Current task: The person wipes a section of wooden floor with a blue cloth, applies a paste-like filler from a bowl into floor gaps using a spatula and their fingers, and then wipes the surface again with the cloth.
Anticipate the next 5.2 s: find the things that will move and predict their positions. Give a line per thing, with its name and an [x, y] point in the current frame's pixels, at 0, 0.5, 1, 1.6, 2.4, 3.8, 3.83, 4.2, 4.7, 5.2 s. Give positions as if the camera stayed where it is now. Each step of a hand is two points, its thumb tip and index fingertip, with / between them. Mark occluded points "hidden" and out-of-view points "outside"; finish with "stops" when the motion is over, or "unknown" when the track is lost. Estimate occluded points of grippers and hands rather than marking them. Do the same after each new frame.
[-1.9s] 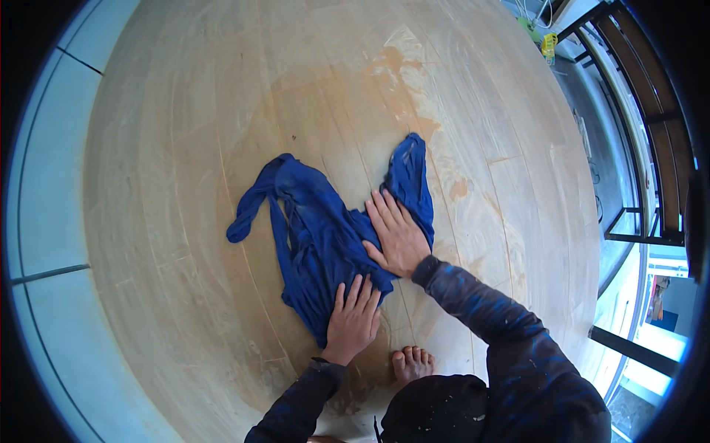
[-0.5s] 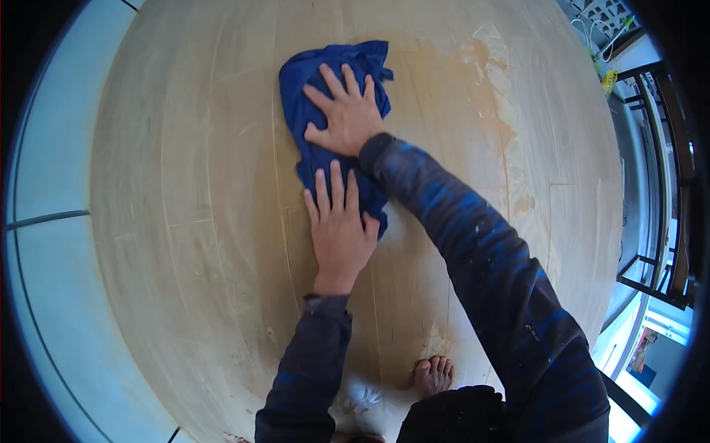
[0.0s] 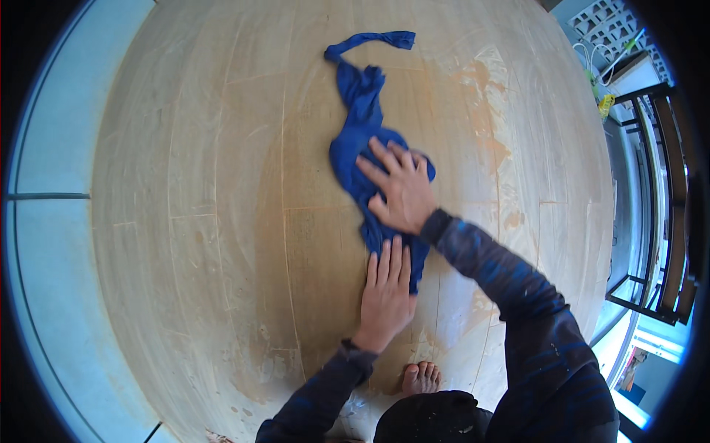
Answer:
blue cloth: [372, 161] [359, 361] [382, 214] [448, 66] [479, 356] [459, 131] [459, 146] [449, 317] [484, 200] [492, 146]
left hand: [413, 294]/[404, 250] [379, 416]/[387, 399] [388, 349]/[383, 318] [324, 218]/[303, 192] [319, 210]/[301, 185] [322, 220]/[299, 194] [321, 219]/[299, 193] [322, 214]/[300, 187] [319, 225]/[300, 197] [328, 230]/[305, 200]
right hand: [375, 199]/[362, 161] [386, 383]/[375, 366] [329, 242]/[336, 196] [416, 62]/[438, 41] [455, 374]/[474, 357] [445, 143]/[446, 113] [445, 165]/[446, 133] [455, 325]/[467, 285] [459, 181]/[463, 158] [478, 134]/[473, 115]

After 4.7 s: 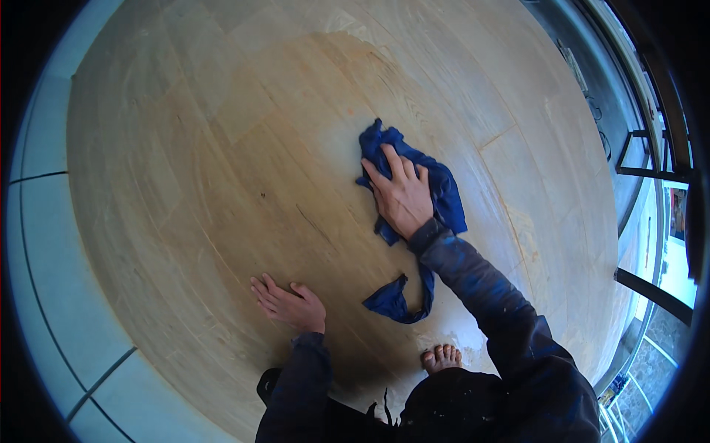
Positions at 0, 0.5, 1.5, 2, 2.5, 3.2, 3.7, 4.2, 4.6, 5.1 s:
blue cloth: [413, 188] [395, 125] [379, 101] [376, 107] [342, 116] [343, 98] [331, 62] [383, 224] [447, 302] [377, 199]
left hand: [291, 286]/[264, 276] [299, 286]/[269, 276] [295, 283]/[265, 273] [296, 285]/[266, 275] [298, 287]/[267, 277] [305, 290]/[273, 279] [303, 290]/[272, 278] [301, 285]/[270, 275] [298, 278]/[268, 269] [237, 251]/[220, 242]
right hand: [378, 185]/[369, 161] [374, 122]/[358, 105] [361, 82]/[353, 73] [348, 111]/[344, 102] [318, 109]/[315, 103] [317, 84]/[316, 77] [303, 53]/[303, 45] [369, 272]/[363, 265] [429, 336]/[434, 311] [361, 227]/[349, 186]

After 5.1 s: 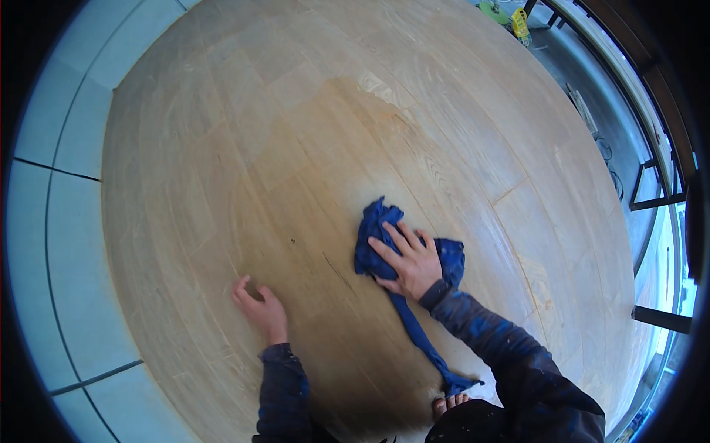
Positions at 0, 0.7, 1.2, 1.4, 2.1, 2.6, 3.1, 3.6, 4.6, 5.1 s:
blue cloth: [397, 253] [376, 80] [239, 52] [204, 62] [189, 70] [169, 122] [196, 207] [262, 353] [149, 235] [188, 395]
left hand: [261, 289]/[246, 278] [177, 176]/[168, 176] [178, 185]/[167, 185] [182, 182]/[171, 183] [185, 181]/[174, 181] [182, 176]/[170, 176] [172, 261]/[166, 264] [254, 417]/[239, 415] [265, 414]/[251, 416] [269, 407]/[255, 408]
right hand: [381, 278]/[372, 239] [370, 90]/[372, 63] [227, 58]/[230, 41] [199, 72]/[198, 57] [184, 77]/[184, 64] [172, 135]/[158, 128] [209, 231]/[182, 217] [260, 350]/[257, 333] [144, 241]/[133, 228] [200, 403]/[186, 404]

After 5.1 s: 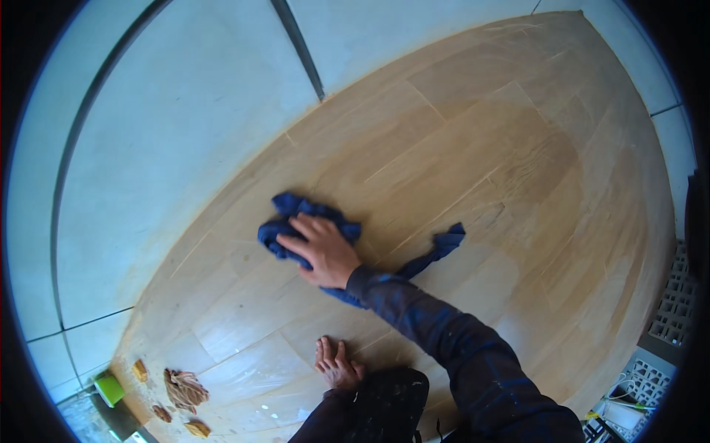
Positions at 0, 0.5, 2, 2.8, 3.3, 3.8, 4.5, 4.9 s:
blue cloth: [308, 236] [410, 215] [259, 378] [313, 373] [286, 439] [288, 428] [399, 414] outside
left hand: [353, 361]/[339, 344] [368, 359]/[356, 341] [391, 356]/[381, 343] [207, 405]/[200, 399] [255, 441]/[250, 424] [288, 431]/[269, 414] [376, 414]/[400, 408] outside
right hand: [305, 264]/[286, 236] [410, 200]/[406, 166] [267, 386]/[248, 380] [305, 370]/[309, 351] outside outside/[309, 442] outside outside

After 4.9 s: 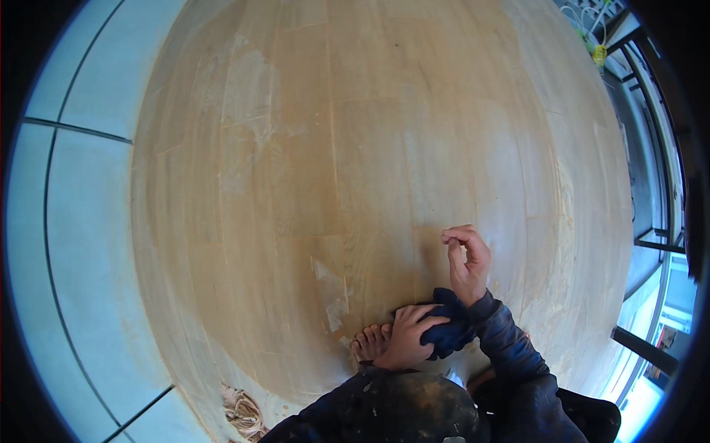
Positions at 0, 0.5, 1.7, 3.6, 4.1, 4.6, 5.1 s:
blue cloth: [444, 323] [327, 230] hidden hidden [444, 249] stops
left hand: [428, 336]/[440, 315] [304, 256]/[299, 228] [482, 247]/[485, 242] unknown
right hand: [455, 240]/[449, 234] [420, 281]/[415, 270] [553, 369]/[557, 360] outside outside outside outside

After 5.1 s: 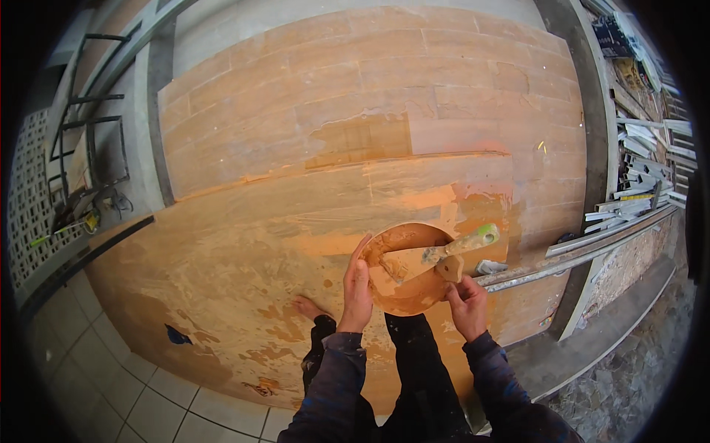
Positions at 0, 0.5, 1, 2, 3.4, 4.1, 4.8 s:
bowl of orange filler paste: [408, 269] [220, 335] [150, 338] [120, 323] [152, 324] [165, 310] [166, 310]
green-handled spatula: [438, 254] [212, 317] [131, 318] [109, 317] [154, 321] [167, 312] [167, 311]
left hand: [362, 260]/[367, 238] [206, 331]/[220, 306] [152, 345]/[156, 328] [121, 335]/[125, 327] [150, 338]/[158, 333] [162, 323]/[169, 318] [163, 324]/[170, 319]
right hand: [446, 284]/[445, 280] [211, 330]/[206, 313] [146, 339]/[146, 333] [122, 323]/[123, 323] [121, 275]/[123, 276] [125, 269]/[126, 269] [128, 272]/[128, 272]

